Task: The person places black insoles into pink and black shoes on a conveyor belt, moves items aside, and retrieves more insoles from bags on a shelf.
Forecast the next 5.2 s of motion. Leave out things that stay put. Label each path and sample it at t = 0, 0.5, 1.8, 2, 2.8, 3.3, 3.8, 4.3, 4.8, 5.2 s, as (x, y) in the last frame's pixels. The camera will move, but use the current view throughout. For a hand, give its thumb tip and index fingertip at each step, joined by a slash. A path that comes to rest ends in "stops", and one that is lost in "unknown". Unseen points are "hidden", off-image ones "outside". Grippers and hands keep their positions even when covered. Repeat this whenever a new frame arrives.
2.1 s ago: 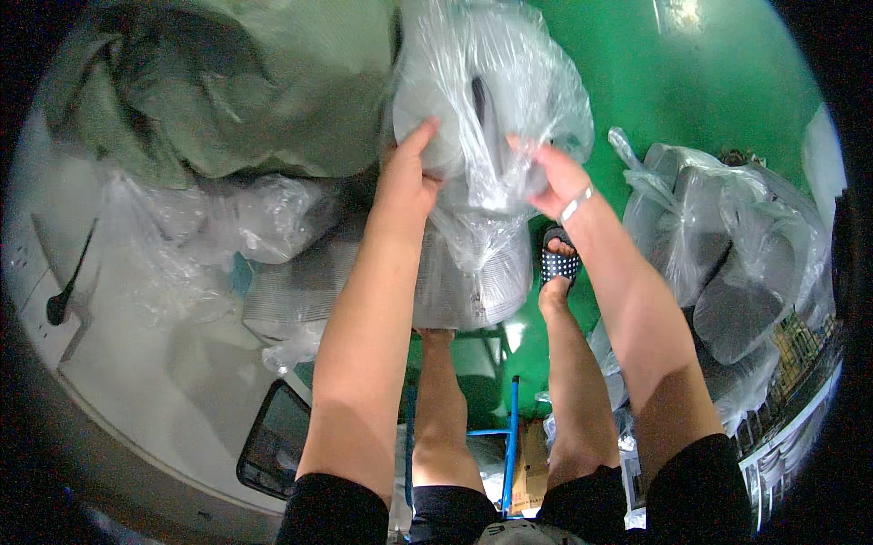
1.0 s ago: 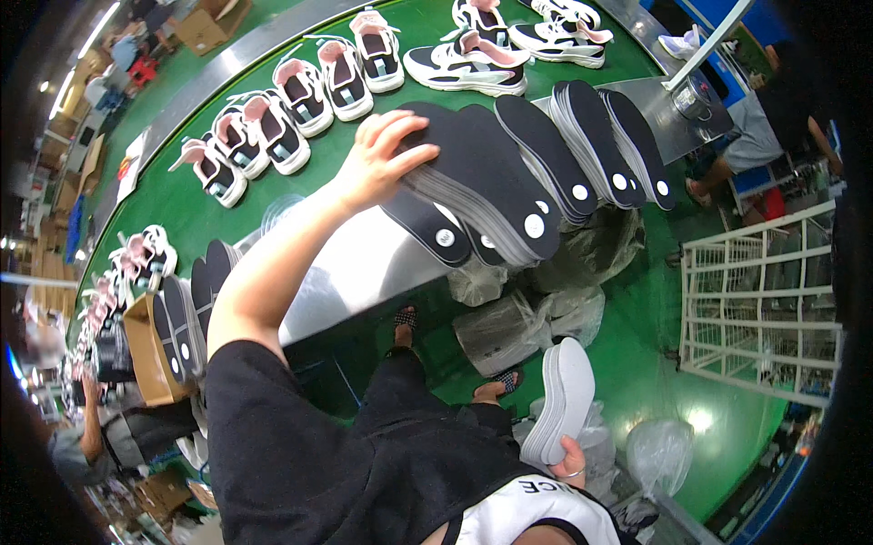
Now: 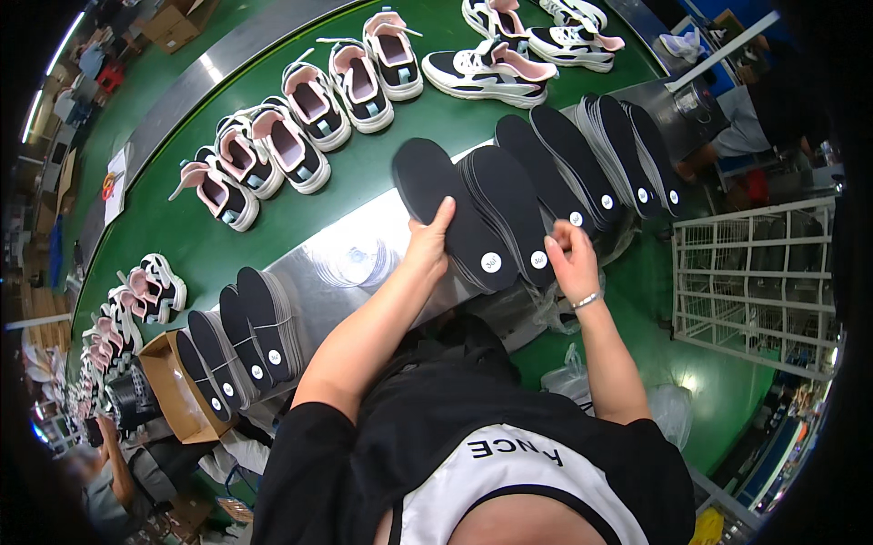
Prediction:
stack of black and grey insoles: (509, 214) (516, 201) (514, 171) stops
stack of black and grey insoles: (452, 214) (465, 228) (466, 214) stops
black, white and pink sneaker: (221, 193) (221, 193) (218, 189) (230, 184) (280, 162) (287, 166) (279, 177) stops
black, white and pink sneaker: (248, 157) (248, 157) (257, 171) (275, 164) (318, 126) stops
black, white and pink sneaker: (291, 146) (291, 146) (291, 146) (310, 132) (347, 95) stops
black, white and pink sneaker: (360, 86) (360, 86) (388, 120) (415, 104) (420, 65) stops
black, white and pink sneaker: (393, 54) (393, 54) (399, 65) (416, 55) (414, 37) stops
black, white and pink sneaker: (488, 75) (488, 75) (488, 75) (506, 66) stops
black insole with grey underside: hidden hidden hidden hidden (499, 205) (505, 186) (324, 157) (296, 165) (301, 166) (310, 169)
left hand: (446, 200)/(440, 202) (468, 220)/(421, 234) (268, 216)/(253, 208) (300, 199)/(283, 196) (297, 178)/(285, 184) (272, 143)/(268, 144) (278, 154)/(272, 156) (285, 171)/(269, 159) (283, 178)/(271, 162) (285, 180)/(272, 165)
right hand: (541, 246)/(551, 229) (519, 231)/(550, 196) (425, 119)/(433, 114) (455, 92)/(462, 91) (484, 236)/(500, 217) (488, 216)/(506, 201) (313, 161)/(314, 159) (306, 182)/(312, 175) (317, 183)/(321, 181) (318, 189)/(316, 184)

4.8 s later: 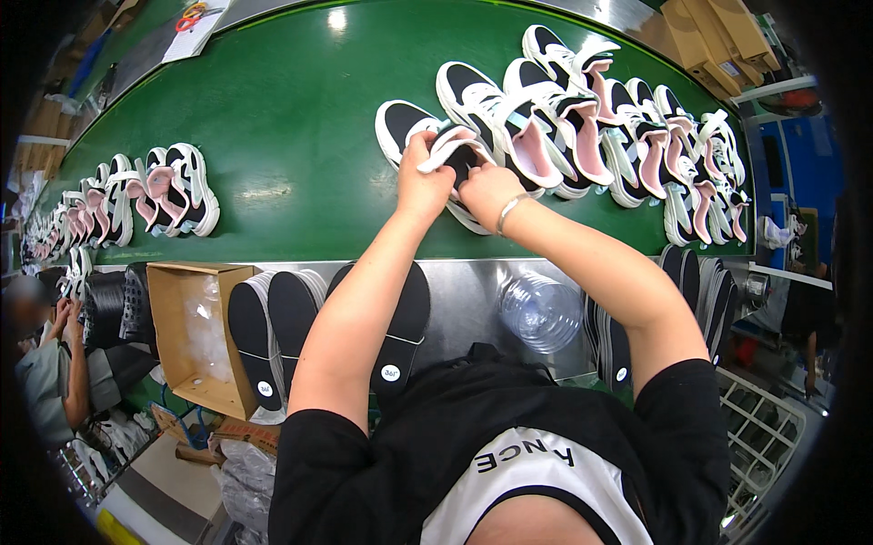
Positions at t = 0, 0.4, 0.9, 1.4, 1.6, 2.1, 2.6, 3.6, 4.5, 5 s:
black, white and pink sneaker: (434, 161) (435, 163) (440, 164) (446, 164) (410, 168) (365, 152) stops
black, white and pink sneaker: (494, 123) (494, 123) (494, 123) (494, 123) (494, 123) (492, 121) (494, 163) (495, 182) stops
black insole with grey underside: (462, 163) (462, 167) (463, 168) (466, 173) (415, 171) (365, 167) stops
black insole with grey underside: hidden hidden hidden hidden hidden (673, 314) (615, 247) (535, 213) (526, 206) (521, 202)
left hand: (439, 167)/(431, 137) (440, 172)/(430, 141) (443, 168)/(430, 138) (431, 165)/(432, 138) (394, 137)/(397, 127) (528, 125)/(509, 103) (518, 151)/(506, 141) (498, 166)/(480, 156) (494, 163)/(485, 158) (498, 162)/(486, 162)
right hand: (478, 200)/(478, 198) (469, 202)/(459, 188) (485, 210)/(478, 203) (481, 233)/(470, 216) (509, 264)/(503, 227) (651, 327)/(668, 315) (617, 242)/(615, 228) (555, 259)/(566, 234) (494, 197)/(500, 194) (537, 258)/(531, 252)

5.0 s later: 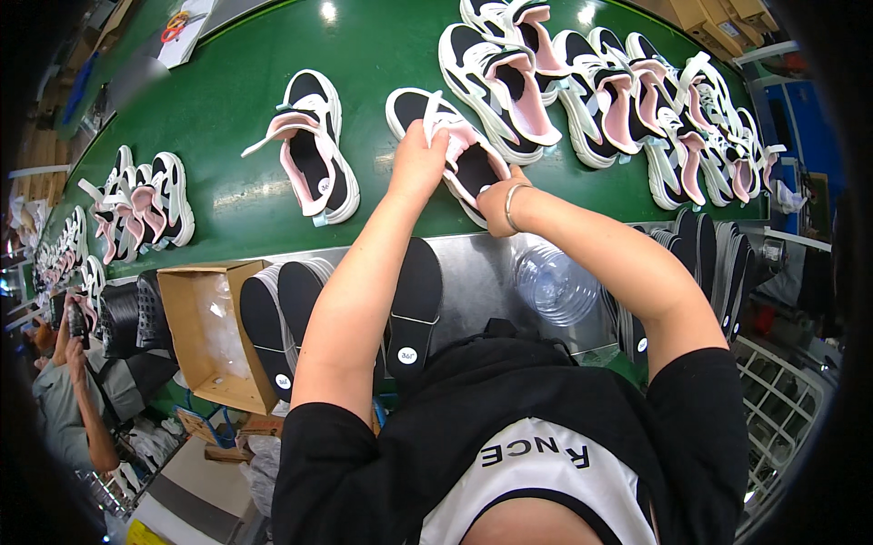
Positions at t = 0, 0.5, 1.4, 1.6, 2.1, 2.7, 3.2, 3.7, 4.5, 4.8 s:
black, white and pink sneaker: (447, 154) (445, 147) (401, 127) stops
black, white and pink sneaker: (498, 93) (498, 93) (510, 121) (515, 125) (505, 128) (506, 134) (508, 135) (509, 134) (438, 96) (440, 81)
black insole with grey underside: (473, 169) (479, 171) (412, 133) stops
black insole with grey underside: hidden hidden (656, 261) (628, 207) (516, 131) (522, 137) (523, 136) (518, 140) (439, 97) (442, 83)
left hand: (445, 131)/(436, 134) (449, 149)/(449, 127) (548, 175)/(538, 167) (511, 122)/(485, 103) (521, 92)/(502, 96) (516, 144)/(494, 98) (513, 141)/(492, 99) (512, 142)/(496, 103) (415, 57)/(375, 45) (536, 95)/(527, 74)
right hand: (504, 226)/(500, 221) (501, 208)/(490, 189) (655, 302)/(670, 291) (647, 249)/(655, 245) (532, 154)/(533, 150) (525, 164)/(527, 165) (526, 168)/(515, 148) (545, 189)/(539, 186) (635, 221)/(635, 196) (683, 302)/(702, 287)

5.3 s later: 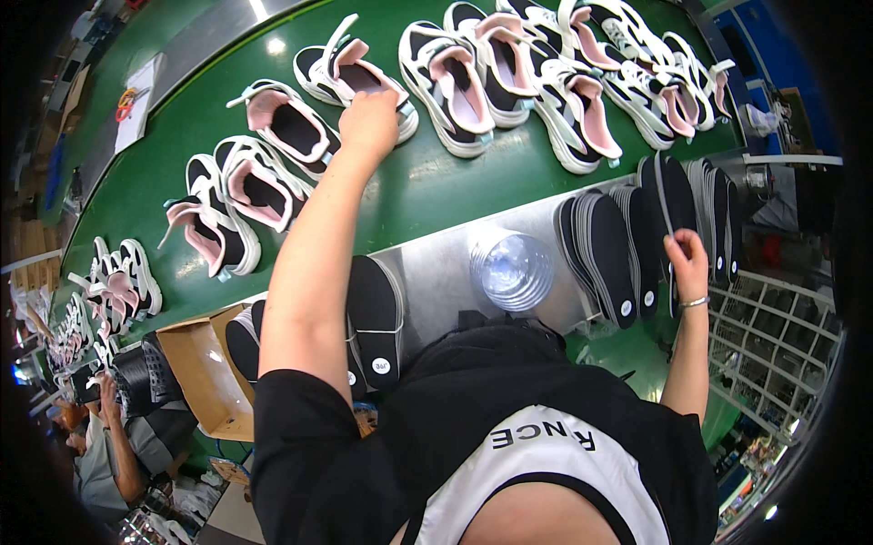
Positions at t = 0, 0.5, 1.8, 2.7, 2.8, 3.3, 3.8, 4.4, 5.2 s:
black, white and pink sneaker: (352, 87) (388, 133) (408, 155) (413, 159) (416, 161) (422, 165) (370, 121) (367, 113) (367, 113)
black, white and pink sneaker: (446, 89) (446, 89) (446, 89) (446, 89) (446, 89) (446, 89) (446, 89) (439, 82) (505, 94)
black, white and pink sneaker: (491, 63) (491, 63) (491, 63) (491, 63) (491, 63) (491, 63) (491, 63) (497, 69) (556, 88)
black, white and pink sneaker: (576, 116) (576, 116) (576, 116) (576, 116) (576, 116) (576, 116) (576, 116) (565, 107) (601, 90)
black, white and pink sneaker: (557, 30) (557, 30) (557, 30) (557, 30) (557, 30) (557, 30) (557, 30) (567, 36) (624, 54)
black insole with grey underside: (668, 218) (519, 194) (434, 160) (438, 166) (444, 167) (445, 178) (375, 145) (355, 126) (355, 126)
left hand: (398, 115)/(392, 106) (410, 109)/(384, 90) (399, 131)/(387, 135) (395, 132)/(385, 137) (395, 132)/(387, 138) (378, 123)/(396, 132) (343, 90)/(333, 85) (500, 130)/(486, 101) (564, 147)/(547, 118)
right hand: (669, 241)/(673, 241) (505, 188)/(512, 204) (463, 191)/(461, 188) (476, 214)/(472, 201) (485, 220)/(477, 204) (422, 140)/(402, 127) (567, 222)/(560, 218) (585, 109)/(590, 62) (637, 127)/(647, 108)

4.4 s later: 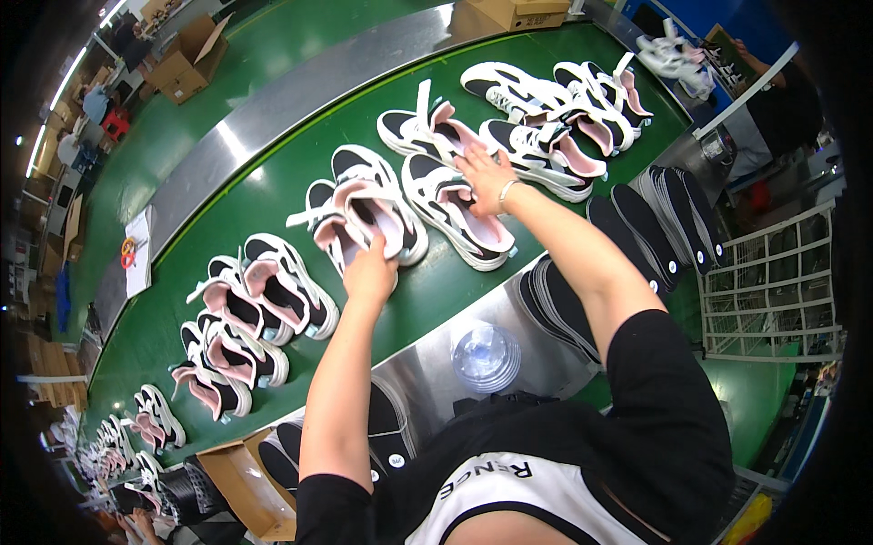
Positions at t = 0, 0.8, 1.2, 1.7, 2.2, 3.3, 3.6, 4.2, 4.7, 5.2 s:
black, white and pink sneaker: (341, 234) (392, 229) (401, 235) (406, 245) (405, 252) (403, 255) (399, 255) (375, 268) (352, 276) (352, 276)
black, white and pink sneaker: (382, 204) (437, 200) (437, 200) (437, 200) (437, 200) (437, 200) (437, 200) (437, 200) (432, 207) (443, 225)
black, white and pink sneaker: (457, 210) (483, 176) stops
black, white and pink sneaker: (436, 138) (493, 126) stops
black insole with grey underside: hidden hidden (573, 287) (485, 262) (430, 260) (418, 248) (419, 253) (375, 277) (367, 284) (367, 284)
black insole with grey underside: hidden hidden hidden hidden hidden hidden hidden hidden (635, 243) (518, 236)
left hand: (398, 262)/(380, 240) (453, 260)/(430, 238) (433, 267)/(393, 249) (394, 218)/(383, 217) (400, 230)/(390, 229) (407, 266)/(392, 251) (401, 264)/(387, 251) (346, 270)/(337, 260) (445, 189)/(425, 170) (428, 205)/(409, 203)
right hand: (474, 204)/(463, 154) (529, 197)/(531, 172) (573, 326)/(587, 301) (512, 287)/(514, 281) (450, 288)/(452, 267) (415, 272)/(415, 261) (455, 290)/(451, 285) (505, 293)/(494, 272) (638, 279)/(653, 257) (503, 234)/(514, 240)

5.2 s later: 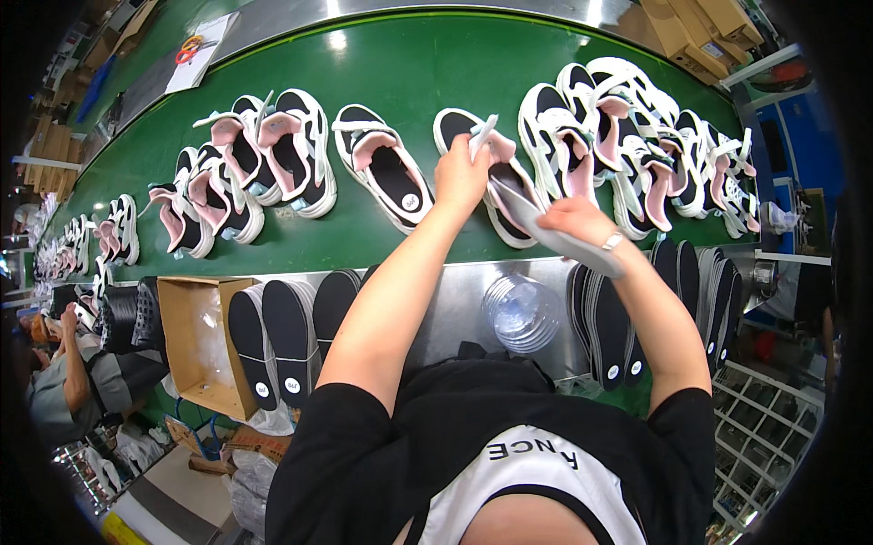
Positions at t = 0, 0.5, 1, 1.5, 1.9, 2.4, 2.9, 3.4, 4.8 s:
black, white and pink sneaker: (487, 177) (489, 180) (482, 179) (479, 187) (465, 183) (458, 171) (443, 160) stops
black, white and pink sneaker: (557, 147) (557, 147) (557, 147) (557, 147) (557, 147) (557, 147) (546, 178) (542, 184) (531, 187)
black insole with grey underside: (552, 232) (529, 199) (513, 196) (499, 194) (488, 192) (465, 183) (447, 168) stops
black insole with grey underside: hidden hidden hidden hidden hidden (631, 302) (623, 313) (617, 244) (561, 196)
left hand: (484, 149)/(467, 137) (492, 157)/(480, 148) (487, 154)/(477, 148) (486, 159)/(475, 153) (466, 157)/(459, 154) (433, 128)/(426, 125) (569, 249)/(566, 231) (575, 171)/(565, 162) (545, 207)/(535, 158)
right hand: (541, 221)/(547, 233) (547, 236)/(558, 216) (507, 199)/(504, 194) (507, 198)/(494, 178) (499, 240)/(500, 233) (522, 259)/(522, 232) (600, 349)/(622, 336) (624, 283)/(630, 280) (544, 220)/(548, 218)

